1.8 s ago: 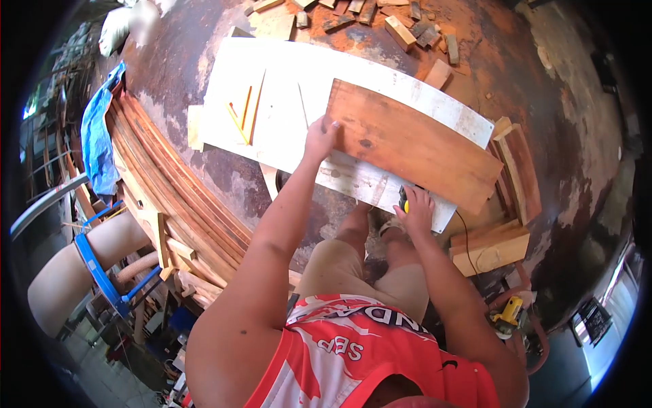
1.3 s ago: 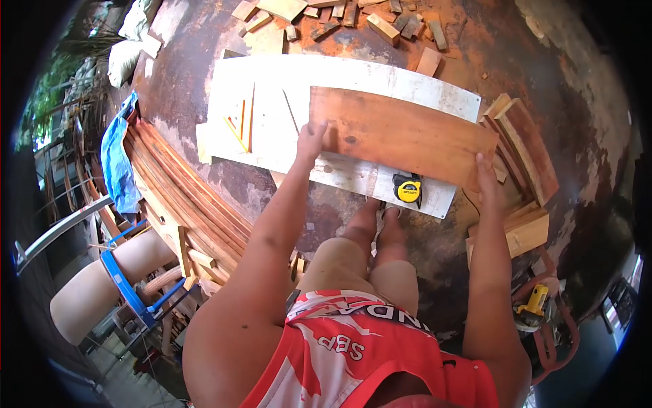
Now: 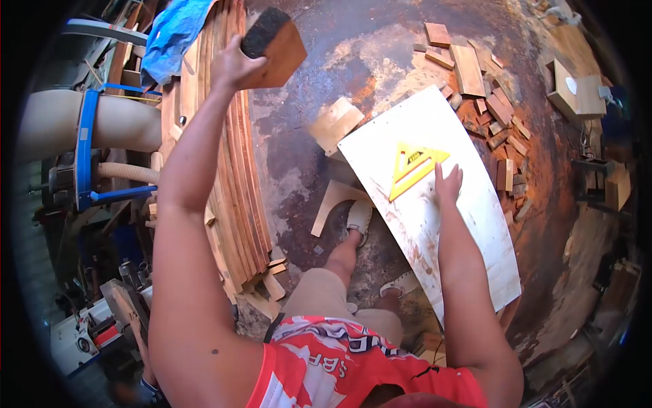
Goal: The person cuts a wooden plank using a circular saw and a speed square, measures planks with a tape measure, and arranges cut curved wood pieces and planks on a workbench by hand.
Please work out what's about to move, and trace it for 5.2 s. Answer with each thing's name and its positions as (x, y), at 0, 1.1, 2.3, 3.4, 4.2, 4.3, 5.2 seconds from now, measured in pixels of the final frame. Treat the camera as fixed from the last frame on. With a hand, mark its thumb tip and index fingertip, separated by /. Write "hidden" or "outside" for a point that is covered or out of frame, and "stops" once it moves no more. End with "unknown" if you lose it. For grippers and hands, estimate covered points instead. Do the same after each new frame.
short wide reddish plank: (275, 51) (347, 118) stops
curved L-shaped wood piece: (334, 196) (334, 196) (318, 203) (150, 193) (165, 179) stops
left hand: (264, 59)/(245, 42) (312, 211)/(303, 201) (312, 233)/(303, 227) (161, 216)/(160, 221) (195, 243)/(186, 232) (205, 253)/(200, 245) (215, 286)/(218, 284)
right hand: (436, 166)/(458, 165) (428, 175)/(448, 166) (431, 175)/(449, 167) (366, 235)/(383, 229) (314, 185)/(328, 176) (318, 168)/(327, 167) (200, 141)/(223, 136)

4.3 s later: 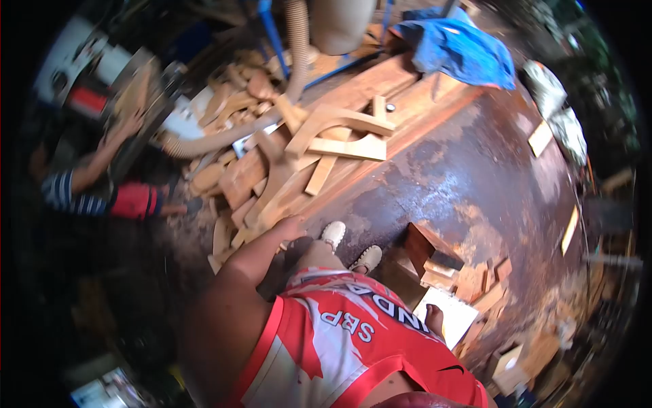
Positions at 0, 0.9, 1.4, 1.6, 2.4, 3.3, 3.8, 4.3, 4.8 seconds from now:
curved L-shaped wood piece: (324, 115) (324, 115) (324, 115) (324, 115) (324, 115) (324, 115) (328, 109) (356, 77) (360, 72)
left hand: (304, 231)/(302, 215) (283, 262)/(279, 257) (262, 165)/(299, 155) (227, 175)/(264, 168) (328, 234)/(327, 233) (357, 263)/(354, 263) (375, 230)/(369, 231) (381, 212)/(375, 217) (388, 205)/(379, 209)
right hand: (430, 305)/(429, 306) (435, 227)/(438, 239) (258, 209)/(246, 183) (368, 200)/(374, 190) (402, 139)/(407, 140) (400, 145)/(403, 137) (379, 133)/(381, 123) (399, 108)/(399, 101) (398, 97)/(401, 89)

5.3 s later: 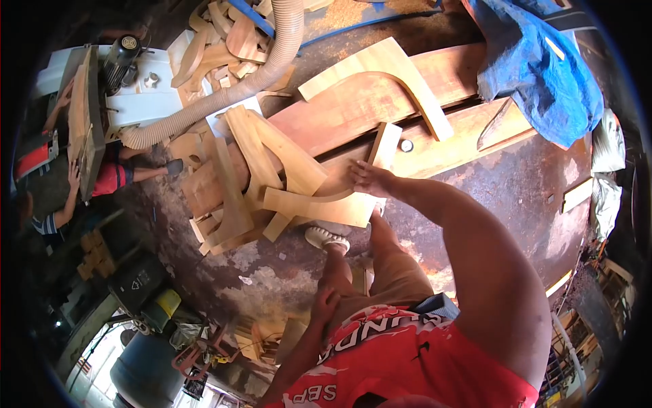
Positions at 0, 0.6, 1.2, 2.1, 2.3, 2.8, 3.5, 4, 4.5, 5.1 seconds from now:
curved L-shaped wood piece: (357, 207) (364, 110) (322, 83) stops
curved L-shaped wood piece: (306, 175) (306, 175) (299, 178) (370, 122) (383, 97) (377, 91) (362, 108) (374, 101) stops
left hand: (338, 297)/(333, 288) (338, 298)/(334, 291) (339, 302)/(336, 295) (332, 305)/(329, 297) (333, 305)/(329, 297) (324, 301)/(319, 293) (299, 298)/(299, 291) (307, 294)/(307, 288) stops
right hand: (362, 186)/(353, 180) (400, 118)/(394, 103) (310, 182)/(290, 174) (358, 150)/(351, 112) (370, 116)/(369, 78) (352, 107)/(372, 70) (331, 119)/(339, 89) (337, 112)/(347, 80) (341, 128)/(347, 94) (341, 114)/(349, 82)

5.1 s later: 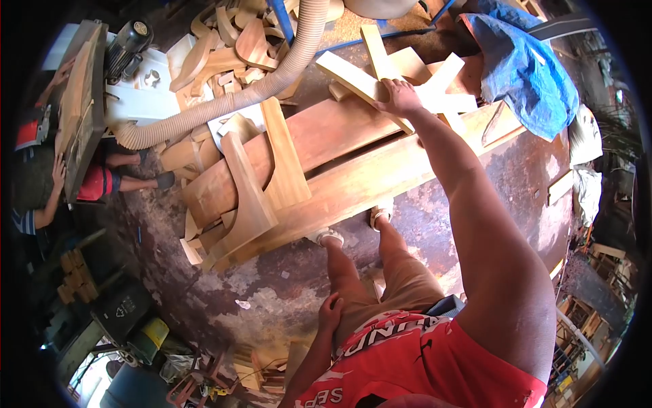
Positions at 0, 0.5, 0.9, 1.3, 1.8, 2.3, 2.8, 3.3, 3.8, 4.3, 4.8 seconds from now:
curved L-shaped wood piece: (384, 67) (384, 67) (384, 67) (406, 87) (434, 55) (419, 59) (416, 68) stops
curved L-shaped wood piece: (402, 104) (382, 135) (350, 220) (363, 230) (378, 211) (380, 206) (396, 144) (428, 63) (423, 49) (423, 60) (423, 60)
curved L-shaped wood piece: (289, 188) (289, 188) (289, 188) (289, 188) (289, 188) (289, 188) (289, 188) (289, 188) (289, 188) (292, 181) (301, 177)
left hand: (341, 299)/(337, 294) (380, 265)/(368, 242) (355, 232)/(357, 217) (374, 240)/(363, 230) (379, 228)/(384, 221) (379, 219)/(381, 219) (403, 150)/(394, 153) (438, 104)/(426, 95) (346, 212)/(332, 197) (261, 205)/(248, 203) (252, 197)/(252, 196)
right hand: (379, 108)/(385, 80) (392, 149)/(394, 112) (387, 131)/(387, 105) (431, 113)/(426, 81) (451, 81)/(439, 76) (435, 87)/(435, 76) (443, 157)/(424, 137) (454, 92)/(447, 89) (437, 102)/(442, 94) (285, 204)/(274, 189) (292, 202)/(279, 188)

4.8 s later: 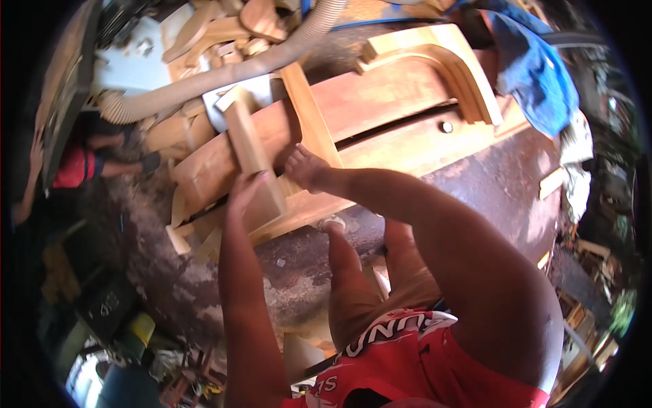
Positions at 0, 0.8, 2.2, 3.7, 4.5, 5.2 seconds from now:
curved L-shaped wood piece: (320, 153) (498, 50) (464, 43) (464, 43) (464, 43) hidden
curved L-shaped wood piece: (265, 202) (331, 239) (462, 29) (442, 25) stops
long wooden plank: (402, 153) (402, 153) (402, 153) (410, 149) (393, 165) (409, 187)
left hand: (265, 174)/(263, 173) (323, 226)/(302, 218) (465, 53)/(454, 53) (384, 156)/(372, 137) (388, 172)/(374, 151) (322, 209)/(312, 212)
right hand: (309, 181)/(294, 165) (499, 82)/(485, 78) (495, 82)/(501, 67) (497, 146)/(504, 144) (432, 168)/(416, 173) (445, 185)/(433, 199)

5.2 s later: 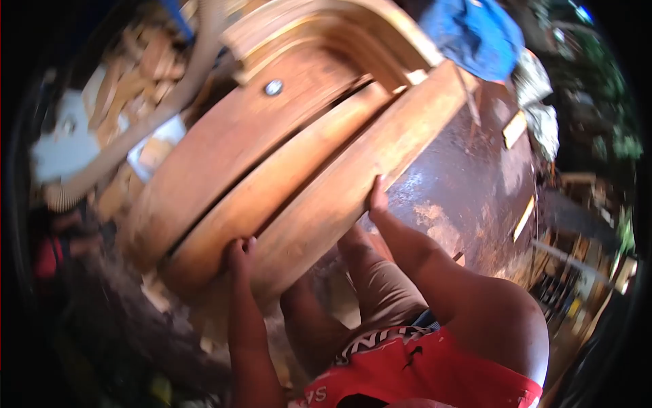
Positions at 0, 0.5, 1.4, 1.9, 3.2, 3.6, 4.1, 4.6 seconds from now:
long wooden plank: (351, 184) (298, 235) (306, 233) (337, 243) (367, 367) (365, 374) (376, 384) (365, 379)
left hand: (252, 240)/(246, 245) (221, 306)/(222, 317) (183, 317)/(192, 311) (194, 350)/(200, 346) outside outside (289, 392)/(274, 375) outside
right hand: (380, 174)/(375, 191) (379, 173)/(371, 178) (378, 176)/(377, 181) (391, 207)/(383, 213) (339, 371)/(329, 356) (344, 378)/(335, 367) (344, 387)/(335, 375) outside/(304, 407)

